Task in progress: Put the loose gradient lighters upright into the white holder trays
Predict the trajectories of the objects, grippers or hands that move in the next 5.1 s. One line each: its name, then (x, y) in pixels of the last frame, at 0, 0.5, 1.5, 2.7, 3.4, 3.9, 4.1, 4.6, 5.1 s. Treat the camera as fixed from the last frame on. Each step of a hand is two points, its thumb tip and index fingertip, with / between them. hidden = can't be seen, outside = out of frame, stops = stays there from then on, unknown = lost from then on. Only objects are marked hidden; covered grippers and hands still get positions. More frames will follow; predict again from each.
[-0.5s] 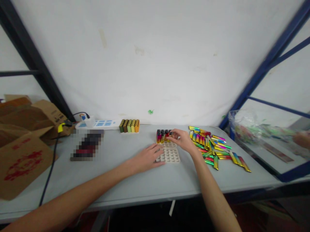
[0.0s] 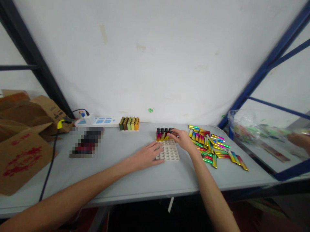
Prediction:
silver-gold gradient lighter: hidden hidden hidden (184, 134) (178, 133) (170, 135) stops
right hand: (167, 135)/(169, 135) (165, 137)/(167, 137) (167, 138)/(170, 140) (184, 135)/(184, 133) (176, 131)/(178, 128) (169, 135)/(169, 131) (169, 135)/(169, 132) (176, 131)/(174, 129) (185, 133)/(188, 130)

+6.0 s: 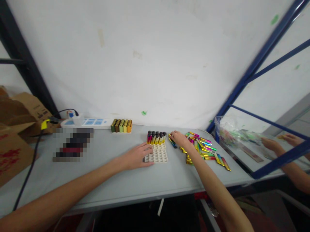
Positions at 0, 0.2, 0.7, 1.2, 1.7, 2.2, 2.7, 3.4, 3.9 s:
blue-gold gradient lighter: (173, 143) (173, 143) (173, 143) (173, 143) (173, 143) (173, 143) (174, 149) (175, 138) (164, 138)
right hand: (170, 137)/(170, 137) (169, 134)/(170, 136) (170, 135)/(172, 132) (168, 136)/(169, 134) (167, 138)/(167, 136) (169, 136)/(168, 135) (169, 144)/(169, 142) (174, 140)/(173, 137) (163, 138)/(163, 134)

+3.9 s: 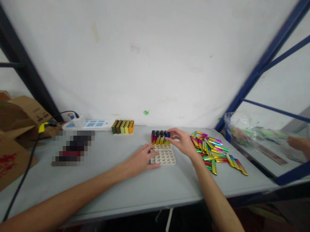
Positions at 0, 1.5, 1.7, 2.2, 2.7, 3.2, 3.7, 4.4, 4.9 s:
blue-gold gradient lighter: (167, 138) (154, 140) stops
red-gold gradient lighter: hidden hidden hidden hidden (191, 134) (168, 129) (162, 141) (160, 141) (159, 142)
left hand: (159, 166)/(159, 156) (154, 166)/(156, 158) (153, 165)/(156, 157) (153, 164)/(156, 156) (153, 161)/(156, 153) (156, 166)/(157, 157) stops
right hand: (167, 138)/(167, 133) (151, 142)/(155, 139) (152, 140)/(154, 137) (191, 131)/(191, 133) (191, 136)/(190, 135) (167, 131)/(167, 127) (163, 138)/(162, 135) (159, 141)/(159, 135) (159, 141)/(158, 138)

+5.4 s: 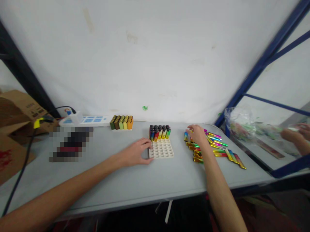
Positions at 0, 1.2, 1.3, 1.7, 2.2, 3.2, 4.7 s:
teal-gold gradient lighter: (186, 136) (162, 135) stops
magenta-gold gradient lighter: hidden (186, 136) (186, 136) (186, 136) (185, 134) (165, 135) (164, 135)
right hand: (186, 130)/(186, 128) (164, 135)/(163, 131) (162, 136)/(162, 133) (162, 136)/(160, 130) (185, 134)/(185, 134) (167, 135)/(167, 132) (185, 131)/(185, 132)

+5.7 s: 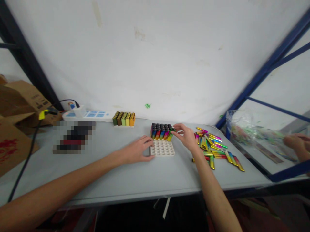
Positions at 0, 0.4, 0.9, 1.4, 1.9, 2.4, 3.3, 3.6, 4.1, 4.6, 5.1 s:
red-gold gradient lighter: (197, 138) (197, 138) (197, 138) (193, 134) (185, 129) (169, 132) (156, 135) stops
magenta-gold gradient lighter: hidden hidden hidden hidden hidden (197, 139) (197, 139) (197, 139) (197, 139) (196, 136) (177, 130)
right hand: (172, 131)/(173, 128) (172, 132)/(173, 129) (173, 132)/(171, 131) (192, 135)/(194, 133) (183, 131)/(183, 125) (167, 131)/(168, 126) (158, 134)/(155, 132) (157, 134)/(153, 133) (175, 125)/(172, 122) (194, 137)/(196, 136) (176, 131)/(177, 127)

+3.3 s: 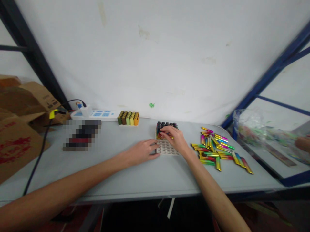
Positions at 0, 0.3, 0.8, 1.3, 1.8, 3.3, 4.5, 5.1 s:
magenta-gold gradient lighter: (202, 139) (202, 139) (202, 139) (201, 136) (182, 130) (163, 134) stops
right hand: (163, 134)/(160, 131) (162, 134)/(158, 132) (180, 125)/(177, 121) (199, 137)/(201, 135) (181, 131)/(182, 127) (200, 134)/(203, 133) (188, 132)/(191, 128) (185, 132)/(184, 128)

